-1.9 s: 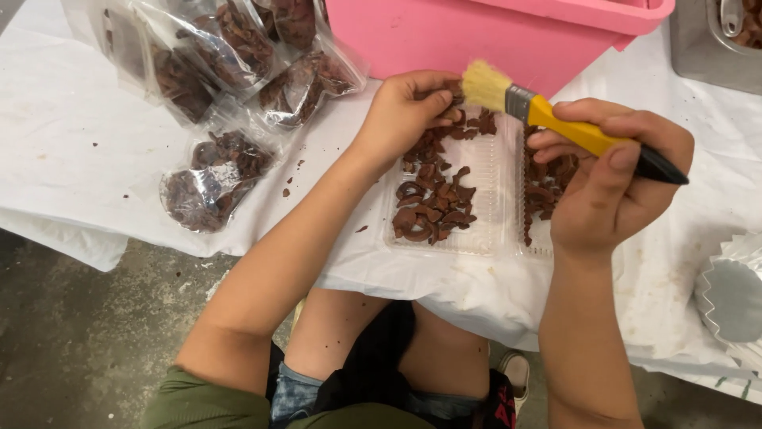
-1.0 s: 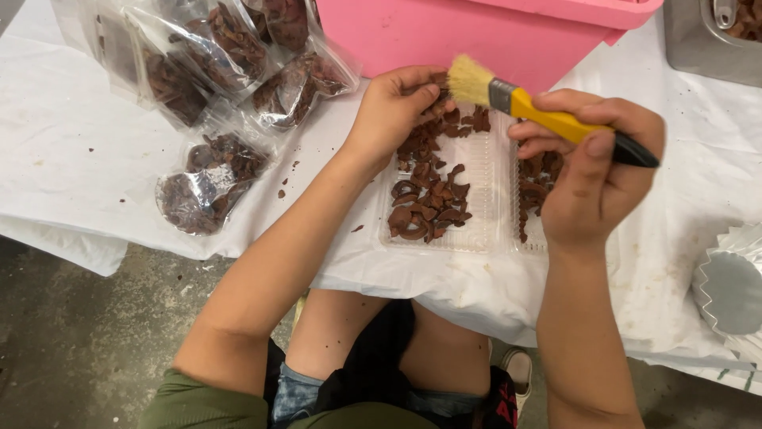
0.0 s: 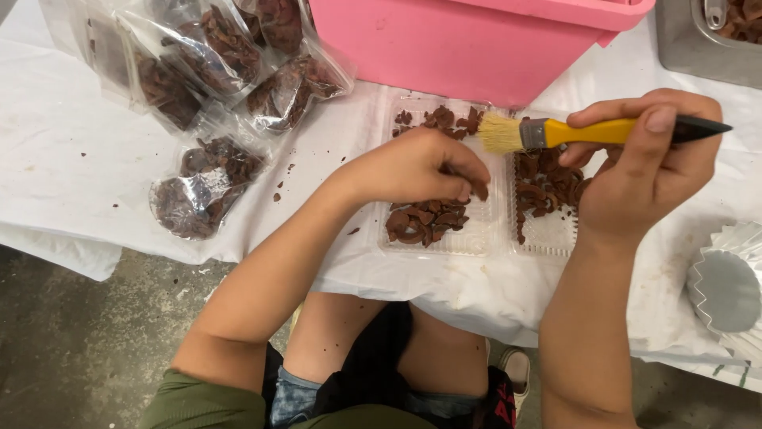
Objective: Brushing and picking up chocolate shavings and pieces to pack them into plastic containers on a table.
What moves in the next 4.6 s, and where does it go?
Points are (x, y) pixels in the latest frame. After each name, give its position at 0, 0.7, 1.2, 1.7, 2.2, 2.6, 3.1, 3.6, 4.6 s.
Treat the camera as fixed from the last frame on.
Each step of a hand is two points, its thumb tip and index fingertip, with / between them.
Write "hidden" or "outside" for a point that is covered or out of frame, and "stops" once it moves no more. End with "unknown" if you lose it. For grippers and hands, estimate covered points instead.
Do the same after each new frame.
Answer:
yellow and black handled brush: (595, 131) (540, 119) (527, 114) (531, 121) (528, 127) (536, 133) (534, 135) (561, 115) (576, 130)
chocolate shaving: hidden hidden hidden (449, 118) (438, 110) (442, 103) (444, 87) (444, 83) hidden
left hand: (467, 190)/(486, 187) (427, 143)/(412, 122) (447, 154)/(422, 117) (419, 128)/(424, 121) (444, 101)/(450, 93) (443, 102)/(450, 92) (440, 97)/(446, 86) (439, 92)/(445, 82) (474, 178)/(486, 177)
right hand: (667, 109)/(641, 109) (566, 109)/(555, 107) (546, 108)/(532, 108) (557, 105)/(542, 108) (573, 125)/(549, 117) (583, 128)/(549, 120) (575, 125)/(545, 121) (616, 125)/(589, 111) (638, 112)/(609, 109)

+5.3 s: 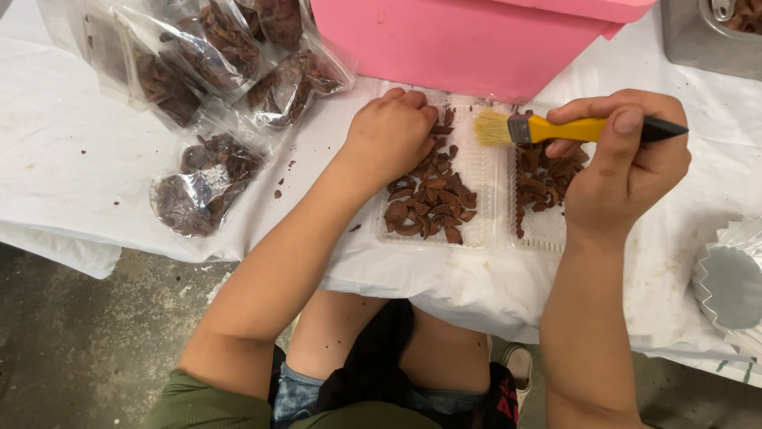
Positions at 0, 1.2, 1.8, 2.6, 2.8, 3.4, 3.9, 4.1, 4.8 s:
yellow and black handled brush: (576, 129) (551, 115) (561, 124) (547, 120) (564, 128) (603, 113) (598, 116) (598, 116) (528, 135)
chocolate shaving: hidden (455, 102) (446, 96) (449, 88) (450, 85) hidden hidden hidden hidden
long chocolate shaving: hidden hidden hidden hidden hidden hidden (447, 118) (452, 121) (445, 78)
left hand: (422, 135)/(420, 125) (442, 104)/(454, 94) (438, 99)/(446, 84) (438, 92)/(444, 77) (440, 93)/(449, 73) (442, 143)/(460, 132) (413, 140)/(435, 136) (431, 124)/(448, 120) (434, 97)/(439, 68)
right hand: (632, 110)/(604, 109) (593, 116)/(557, 106) (625, 121)/(589, 113) (617, 127)/(581, 115) (641, 111)/(601, 108) (690, 97)/(651, 100) (679, 101)/(642, 101) (682, 100)/(641, 102) (580, 121)/(547, 119)

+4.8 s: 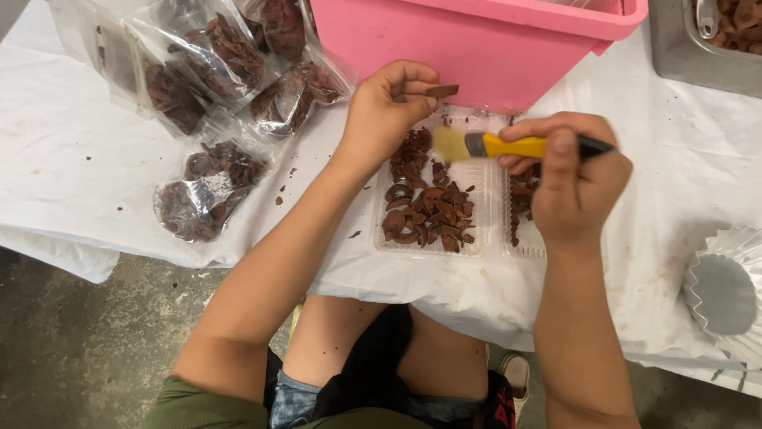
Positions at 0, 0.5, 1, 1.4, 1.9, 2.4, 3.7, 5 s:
yellow and black handled brush: (522, 147) (546, 136) (542, 120) (530, 131) (564, 128) (603, 118) (525, 134) (584, 135)
left hand: (431, 109)/(436, 80) (433, 102)/(434, 82) (429, 99)/(433, 75) (427, 99)/(431, 76) (430, 96)/(431, 74) (457, 168)/(471, 158) (433, 108)/(441, 87) (435, 105)/(446, 90)
right hand: (571, 134)/(540, 131) (610, 127)/(580, 121) (615, 122)/(581, 116) (599, 132)/(565, 119) (647, 120)/(608, 115) (684, 109)/(649, 107) (584, 127)/(549, 124) (670, 125)/(629, 122)

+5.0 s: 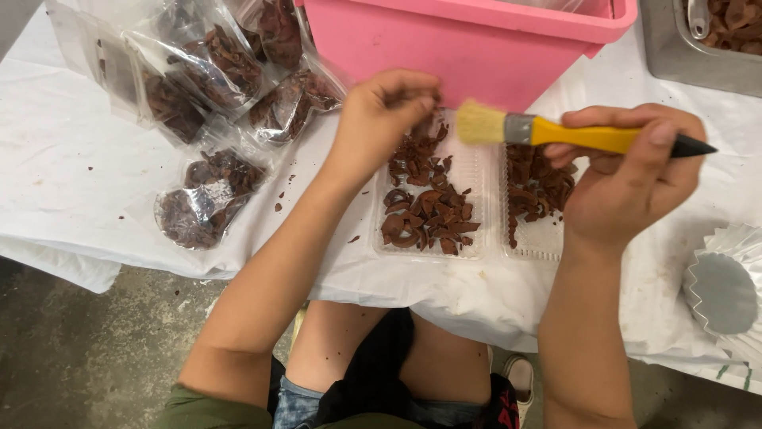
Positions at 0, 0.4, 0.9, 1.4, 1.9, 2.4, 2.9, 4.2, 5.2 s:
yellow and black handled brush: (580, 136) (610, 128) (598, 131) (602, 128) (575, 131) (561, 132) (551, 124) (589, 138) (516, 139)
chocolate shaving: hidden hidden hidden hidden (433, 124) (442, 102) (437, 99) (459, 118) hidden
left hand: (432, 109)/(443, 94) (480, 190)/(485, 187) (428, 157)/(442, 150) (415, 173)/(445, 164) (441, 138)/(457, 115) (436, 109)/(440, 83) (442, 109)/(445, 81) (453, 128)/(466, 113) (416, 146)/(410, 144)
right hand: (663, 125)/(623, 123) (703, 123)/(662, 118) (685, 121)/(648, 120) (683, 119)/(647, 118) (650, 117)/(620, 118) (635, 122)/(601, 118) (622, 136)/(587, 121) (677, 124)/(629, 125) (546, 129)/(530, 131)

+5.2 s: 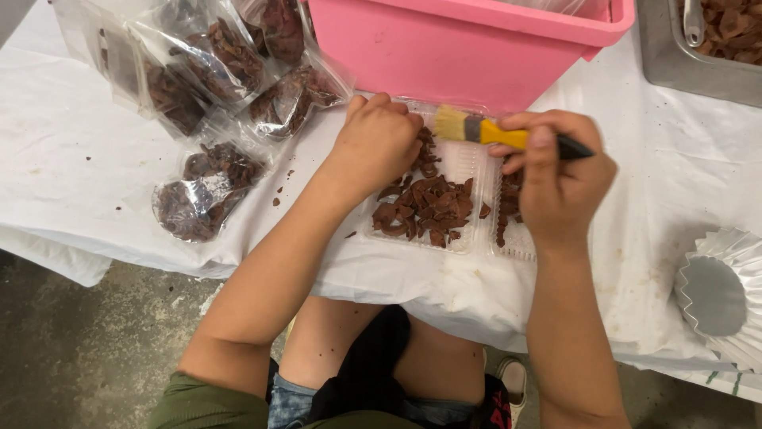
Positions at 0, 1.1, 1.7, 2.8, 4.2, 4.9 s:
yellow and black handled brush: (512, 137) (534, 132) (515, 142) (565, 128) (522, 136) (498, 144)
chocolate shaving: hidden hidden (428, 100) (442, 121) hidden hidden
left hand: (414, 144)/(408, 142) (411, 144)/(415, 137) (429, 102)/(436, 82) (436, 126)/(454, 113) (395, 138)/(415, 129) (423, 101)/(427, 81)
right hand: (541, 128)/(526, 129) (567, 119)/(548, 124) (553, 134)/(532, 132) (614, 115)/(590, 117) (551, 117)/(536, 128) (542, 143)/(521, 138)

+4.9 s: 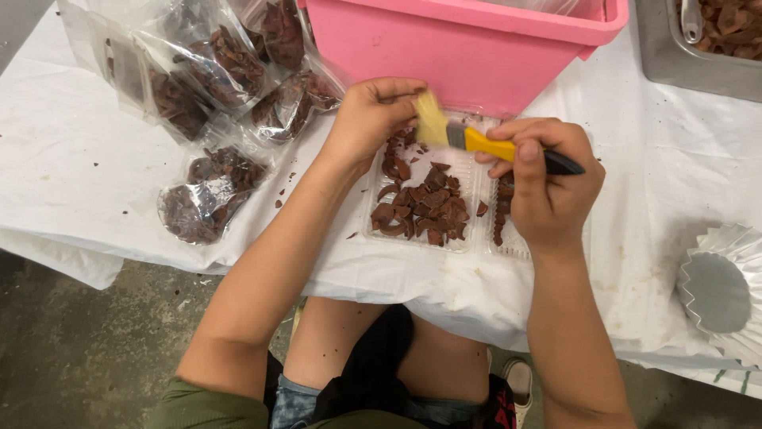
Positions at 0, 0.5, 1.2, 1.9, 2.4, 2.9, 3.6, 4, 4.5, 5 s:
yellow and black handled brush: (495, 145) (512, 143) (527, 145) (497, 127) (511, 132) (505, 136) (516, 133) (489, 145) (554, 152) (709, 115)
left hand: (423, 105)/(427, 85) (422, 103)/(426, 83) (419, 104)/(426, 84) (413, 168)/(402, 140) (407, 142)/(403, 127) (411, 143)/(409, 130) (409, 140)/(416, 143) (420, 109)/(427, 91) (432, 109)/(439, 89) (455, 172)/(466, 169)
right hand: (538, 143)/(518, 139) (554, 146)/(534, 137) (579, 139)/(549, 135) (515, 119)/(504, 124) (534, 118)/(515, 127) (530, 121)/(511, 129) (544, 118)/(527, 128) (521, 143)/(507, 146) (604, 131)/(573, 139) outside/(737, 117)

